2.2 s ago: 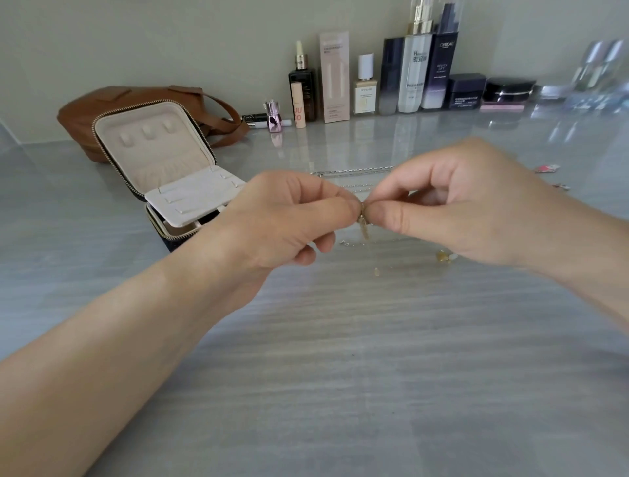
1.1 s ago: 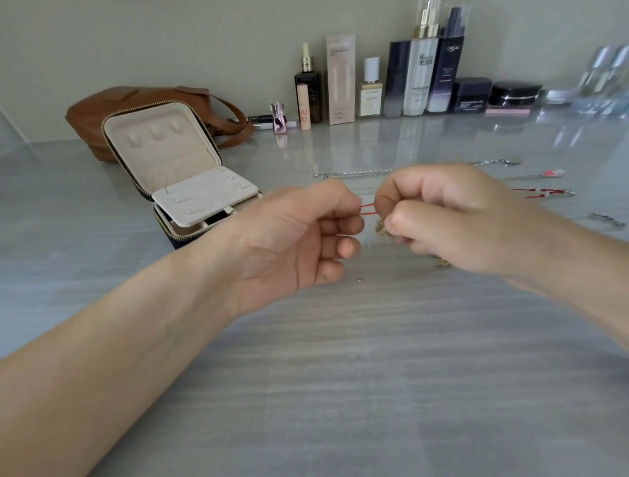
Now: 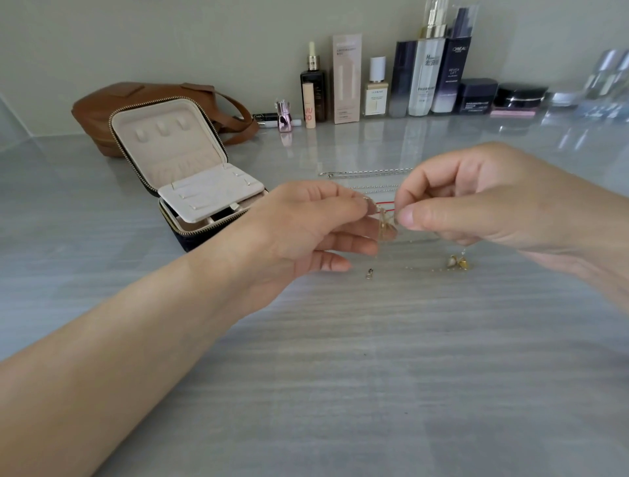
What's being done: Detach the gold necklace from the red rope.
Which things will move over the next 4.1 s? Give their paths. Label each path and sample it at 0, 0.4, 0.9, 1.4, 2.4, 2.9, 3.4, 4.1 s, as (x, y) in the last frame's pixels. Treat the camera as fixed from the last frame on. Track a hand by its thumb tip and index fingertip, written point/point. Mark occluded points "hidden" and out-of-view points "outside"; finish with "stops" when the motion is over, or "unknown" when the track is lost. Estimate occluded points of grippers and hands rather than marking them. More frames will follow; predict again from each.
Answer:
thin gold chain necklace with pendant: (384, 223) (396, 228) (395, 235) (368, 221) (381, 228) (378, 225) (385, 229) (379, 234)
left hand: (370, 206)/(380, 216) (381, 221)/(394, 221) (402, 242)/(400, 242) (369, 210)/(372, 215) (366, 238)/(366, 226) (362, 205)/(374, 225) (391, 238)/(390, 234) (375, 240)/(367, 239)
right hand: (388, 225)/(399, 229) (390, 216)/(394, 225) (381, 217)/(386, 224) (383, 186)/(392, 212) (386, 220)/(392, 230) (380, 207)/(385, 222) (380, 207)/(384, 223) (379, 241)/(388, 241)

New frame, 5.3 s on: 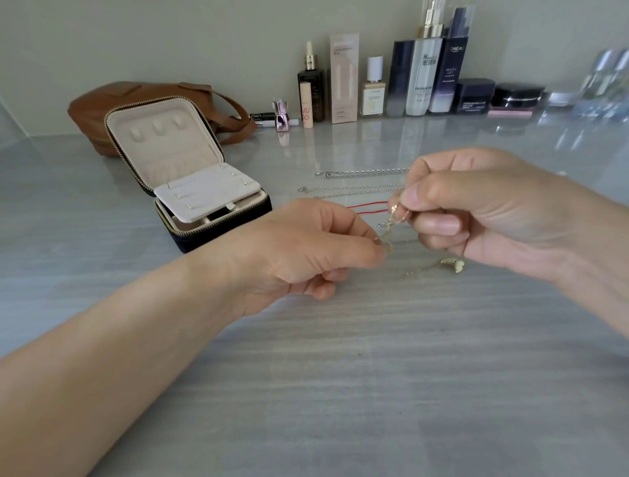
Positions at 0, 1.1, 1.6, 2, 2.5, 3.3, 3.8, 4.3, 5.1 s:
thin gold chain necklace with pendant: (390, 226) (379, 221) (383, 215) (374, 217) (376, 230) (382, 228) (385, 220) (368, 211) (374, 224)
left hand: (382, 270)/(380, 263) (382, 232)/(375, 235) (378, 215)/(380, 222) (364, 210)/(368, 217) (376, 217)/(375, 229) (382, 225)/(384, 233) (385, 236)/(384, 235) (369, 210)/(370, 211) (378, 217)/(373, 228)
right hand: (392, 210)/(420, 203) (384, 217)/(376, 223) (384, 203)/(379, 207) (377, 208)/(377, 215) (390, 184)/(381, 204) (387, 184)/(384, 208) (390, 180)/(384, 203) (393, 174)/(386, 196) (379, 226)/(379, 237)

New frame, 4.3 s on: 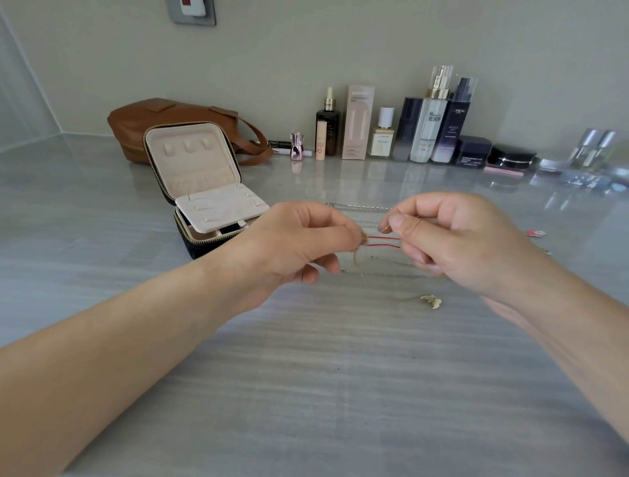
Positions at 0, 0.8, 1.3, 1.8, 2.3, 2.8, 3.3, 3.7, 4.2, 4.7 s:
thin gold chain necklace with pendant: (362, 244) (364, 256) (367, 257) (368, 250) (366, 247) (363, 251) (368, 247) (365, 247) (375, 248) (373, 251)
left hand: (362, 243)/(363, 244) (369, 250)/(364, 259) (360, 254)/(363, 253) (360, 268)/(368, 253) (366, 248)/(364, 251) (363, 237)/(359, 251) (370, 235)/(361, 253) (362, 224)/(359, 241) (370, 239)/(374, 243) (367, 245)/(371, 253)
right hand: (386, 216)/(378, 234) (369, 258)/(368, 267) (371, 257)/(369, 258) (374, 243)/(367, 245) (374, 249)/(371, 249) (369, 250)/(354, 248) (368, 241)/(367, 251) (364, 245)/(364, 252) (371, 236)/(369, 246) (369, 240)/(372, 254)

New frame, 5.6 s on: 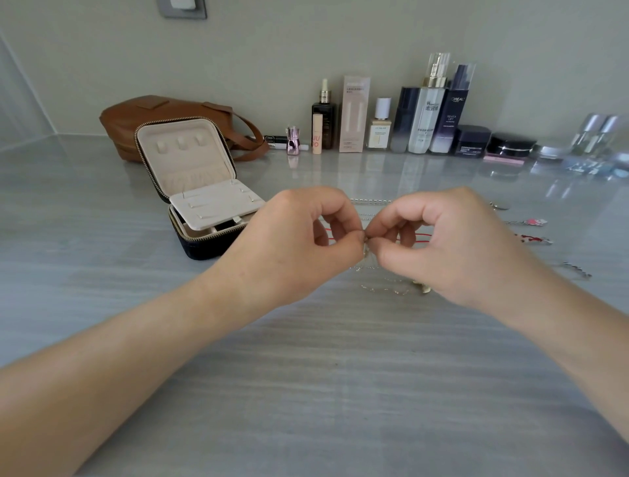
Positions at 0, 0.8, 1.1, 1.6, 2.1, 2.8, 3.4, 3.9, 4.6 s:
thin gold chain necklace with pendant: (366, 248) (365, 248) (367, 240) (367, 227) (361, 221) (369, 229) (364, 241) (361, 245) (367, 242)
left hand: (366, 239)/(362, 244) (361, 243)/(365, 248) (360, 238)/(361, 242) (353, 235)/(351, 236) (355, 204)/(350, 207) (364, 223)/(360, 222) (363, 238)/(357, 240) (367, 232)/(357, 231) (359, 242)/(355, 244)
right hand: (365, 249)/(362, 251) (361, 250)/(372, 256) (372, 243)/(372, 250) (382, 212)/(384, 227) (370, 244)/(379, 249) (365, 222)/(376, 228) (381, 201)/(385, 216) (355, 241)/(355, 245) (375, 236)/(379, 241)

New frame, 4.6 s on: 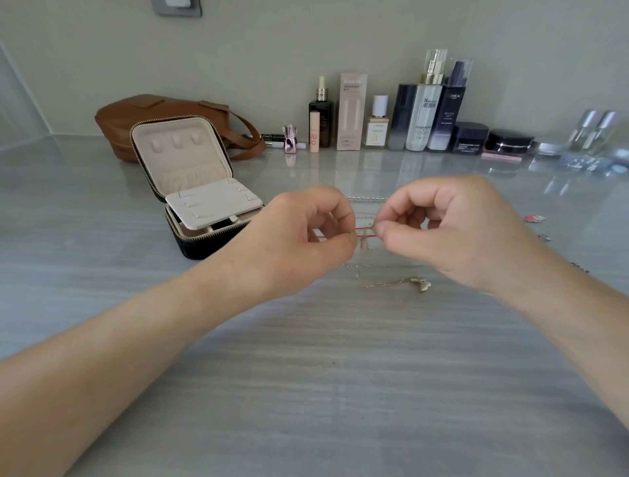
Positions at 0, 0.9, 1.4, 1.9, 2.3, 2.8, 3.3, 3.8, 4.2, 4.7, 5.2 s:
thin gold chain necklace with pendant: (364, 240) (366, 244) (362, 238) (361, 245) (361, 243) (363, 240) (362, 239) (357, 232) (356, 226) (351, 233) (357, 234)
left hand: (356, 240)/(352, 242) (368, 240)/(370, 243) (363, 234)/(361, 241) (362, 243)/(361, 250) (357, 235)/(360, 240) (361, 246)/(358, 245) (361, 230)/(357, 233) (355, 226)/(348, 228) (357, 224)/(351, 221) (348, 231)/(352, 213) (361, 232)/(354, 205)
right hand: (372, 234)/(375, 239) (368, 233)/(371, 234) (360, 232)/(367, 238) (364, 246)/(359, 254) (367, 233)/(356, 229) (372, 245)/(374, 243) (365, 247)/(370, 249) (366, 246)/(365, 252) (365, 232)/(365, 239) (365, 235)/(356, 242) (363, 212)/(359, 222)

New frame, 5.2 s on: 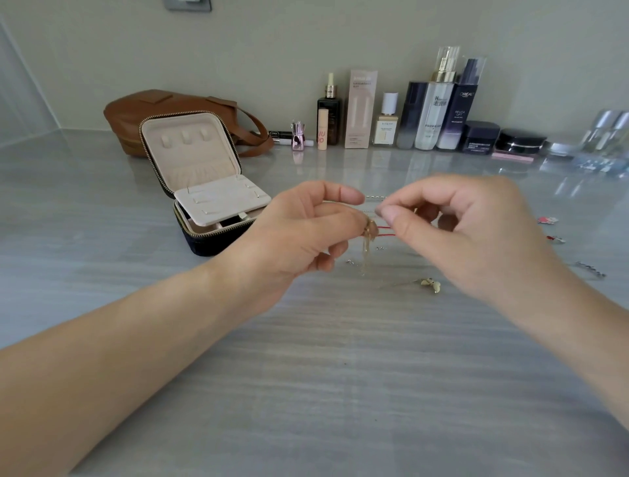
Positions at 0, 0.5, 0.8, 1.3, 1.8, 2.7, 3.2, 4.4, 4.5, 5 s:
thin gold chain necklace with pendant: (370, 233) (374, 250) (385, 234) (387, 259) (375, 250) (375, 240) (374, 232) (366, 242) stops
left hand: (374, 232)/(367, 204) (370, 246)/(373, 217) (368, 253)/(380, 243) (392, 244)/(399, 255) (375, 235)/(382, 248) (371, 244)/(375, 244) (368, 231)/(372, 234) (364, 224)/(369, 235) (362, 221)/(367, 233) (351, 213)/(357, 225)
right hand: (377, 211)/(373, 221) (374, 255)/(370, 255) (400, 232)/(396, 245) (368, 231)/(355, 243) (365, 239)/(370, 244) (386, 236)/(392, 238) (387, 236)/(384, 234) (387, 226)/(383, 234) (377, 228)/(376, 238) (367, 249)/(367, 263)

